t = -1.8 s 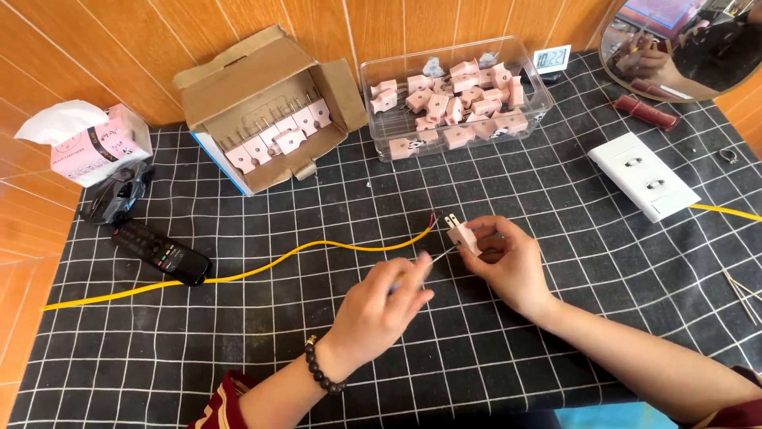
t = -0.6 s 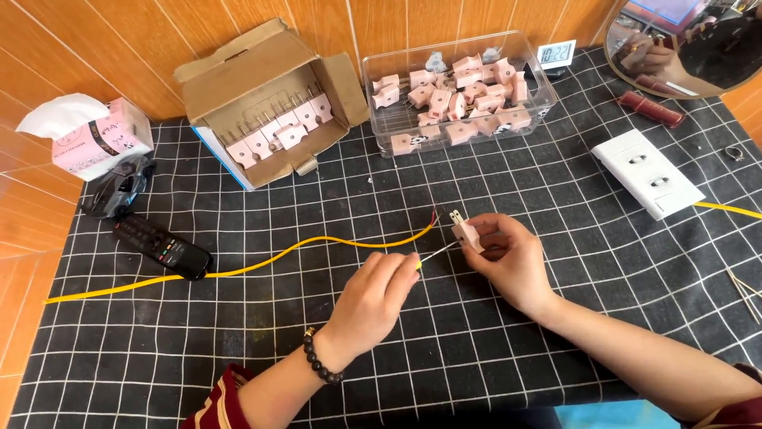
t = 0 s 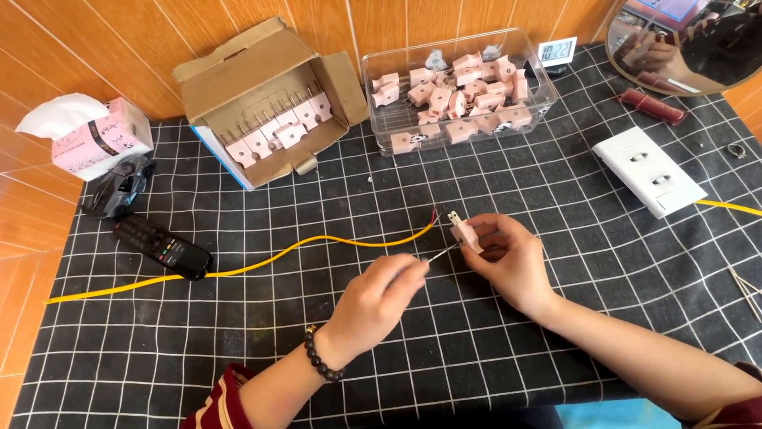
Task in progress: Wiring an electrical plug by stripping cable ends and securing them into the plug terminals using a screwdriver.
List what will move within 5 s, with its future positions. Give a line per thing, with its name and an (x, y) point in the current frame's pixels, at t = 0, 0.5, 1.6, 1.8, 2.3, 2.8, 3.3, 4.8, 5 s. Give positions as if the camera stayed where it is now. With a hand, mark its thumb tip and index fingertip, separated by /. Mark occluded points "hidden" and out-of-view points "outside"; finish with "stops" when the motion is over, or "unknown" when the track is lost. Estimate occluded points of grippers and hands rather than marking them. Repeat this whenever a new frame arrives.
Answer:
pink two-pin plug: (464, 235) (467, 222) (474, 224) (479, 227) (468, 234) (477, 228) (477, 222) (464, 241) (478, 230)
left hand: (420, 279)/(424, 264) (400, 267)/(416, 266) (412, 274)/(442, 307) (409, 266)/(443, 296) (417, 277)/(418, 258) (410, 272)/(428, 275) (397, 266)/(415, 247) (410, 275)/(413, 245) (407, 277)/(414, 261)
right hand: (464, 249)/(468, 228) (464, 245)/(470, 214) (472, 247)/(477, 230) (477, 243)/(485, 227) (465, 255)/(473, 244) (472, 244)/(487, 230) (473, 242)/(478, 229) (462, 263)/(473, 253) (474, 247)/(483, 235)

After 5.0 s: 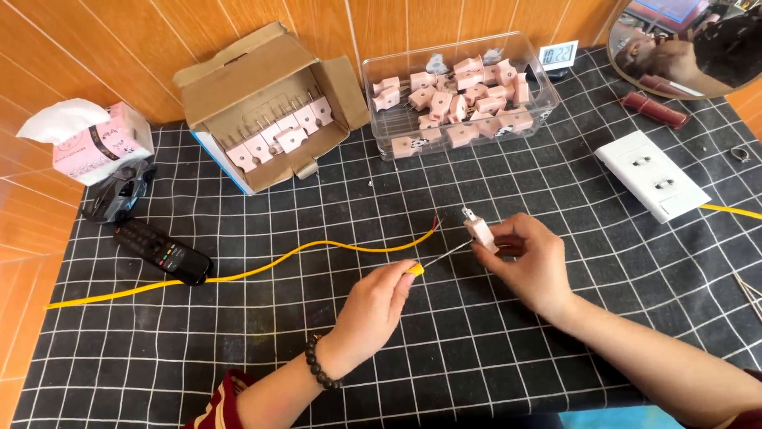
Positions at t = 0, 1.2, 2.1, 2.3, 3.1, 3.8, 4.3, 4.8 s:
yellow and blue screwdriver: (417, 269) (424, 271) (414, 268) (426, 282) (404, 252) (423, 277) (422, 279) (412, 271)
pink two-pin plug: (480, 232) (485, 226) (478, 240) (488, 236) (481, 214) (480, 223) (477, 231) (473, 235)
left hand: (408, 280)/(415, 264) (417, 288)/(425, 268) (409, 278)/(415, 258) (414, 276)/(437, 288) (401, 269)/(405, 253) (411, 279)/(429, 297) (418, 288)/(435, 286) (414, 281)/(425, 264)
right hand: (475, 249)/(485, 237) (478, 245)/(495, 232) (472, 259)/(484, 244) (484, 248)/(502, 242) (479, 228)/(479, 214) (475, 241)/(472, 226) (476, 246)/(484, 237) (472, 251)/(481, 240)

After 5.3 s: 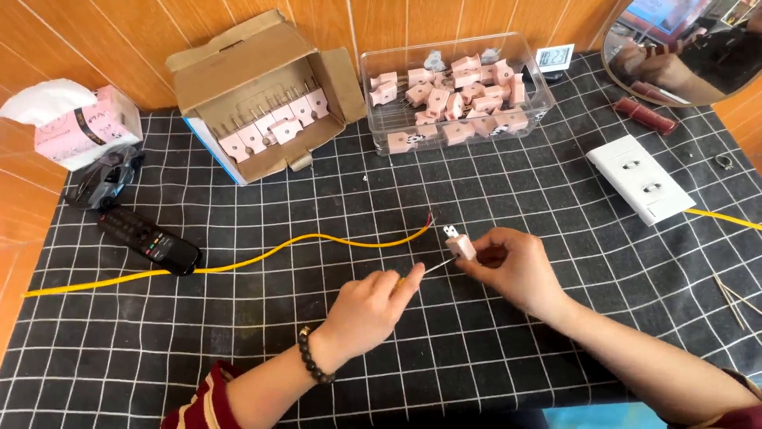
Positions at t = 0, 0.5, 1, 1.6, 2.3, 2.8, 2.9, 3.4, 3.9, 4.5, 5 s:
yellow and blue screwdriver: (408, 279) (407, 280) (413, 275) (416, 270) (413, 276) (418, 280) (415, 281) (407, 270) (416, 277) (413, 274) (406, 262)
pink two-pin plug: (460, 247) (462, 246) (469, 233) (485, 213) (475, 234) (472, 240) (470, 237) (479, 211) (476, 224) (470, 236) (494, 213)
left hand: (392, 283)/(420, 268) (411, 284)/(426, 268) (415, 291)/(408, 279) (408, 282)/(430, 276) (404, 271)/(426, 290) (416, 288)/(426, 268) (417, 289)/(421, 251) (418, 280)/(420, 257) (405, 277)/(430, 274) (413, 287)/(421, 267) (397, 276)/(411, 259)
right hand: (459, 266)/(468, 259) (460, 258)/(472, 251) (463, 252)/(476, 243) (481, 232)/(477, 218) (468, 252)/(481, 243) (465, 259)/(479, 252) (464, 255)/(477, 248) (477, 226)/(475, 211) (467, 243)/(470, 225) (466, 254)/(476, 247) (481, 229)/(493, 217)

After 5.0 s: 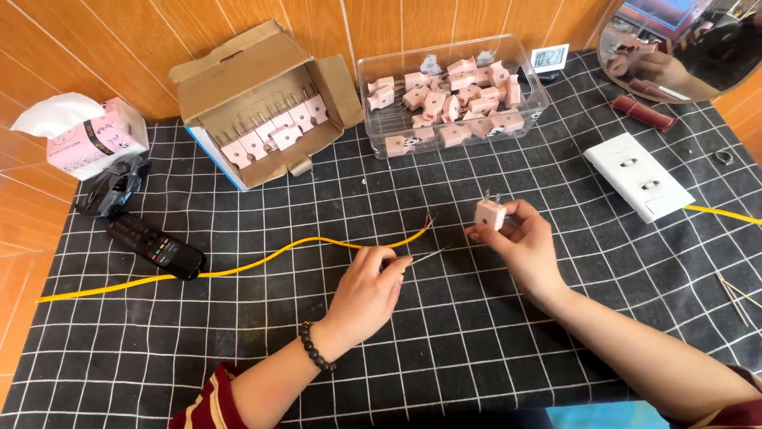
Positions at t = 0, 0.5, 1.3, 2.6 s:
pink two-pin plug: (489, 214) (423, 286) (291, 100) (304, 80)
left hand: (396, 279)/(409, 262) (417, 296)/(416, 281) (300, 108)/(286, 91) (419, 155)/(404, 148)
right hand: (478, 230)/(490, 218) (435, 298)/(424, 269) (445, 285)/(438, 281) (444, 285)/(438, 284)

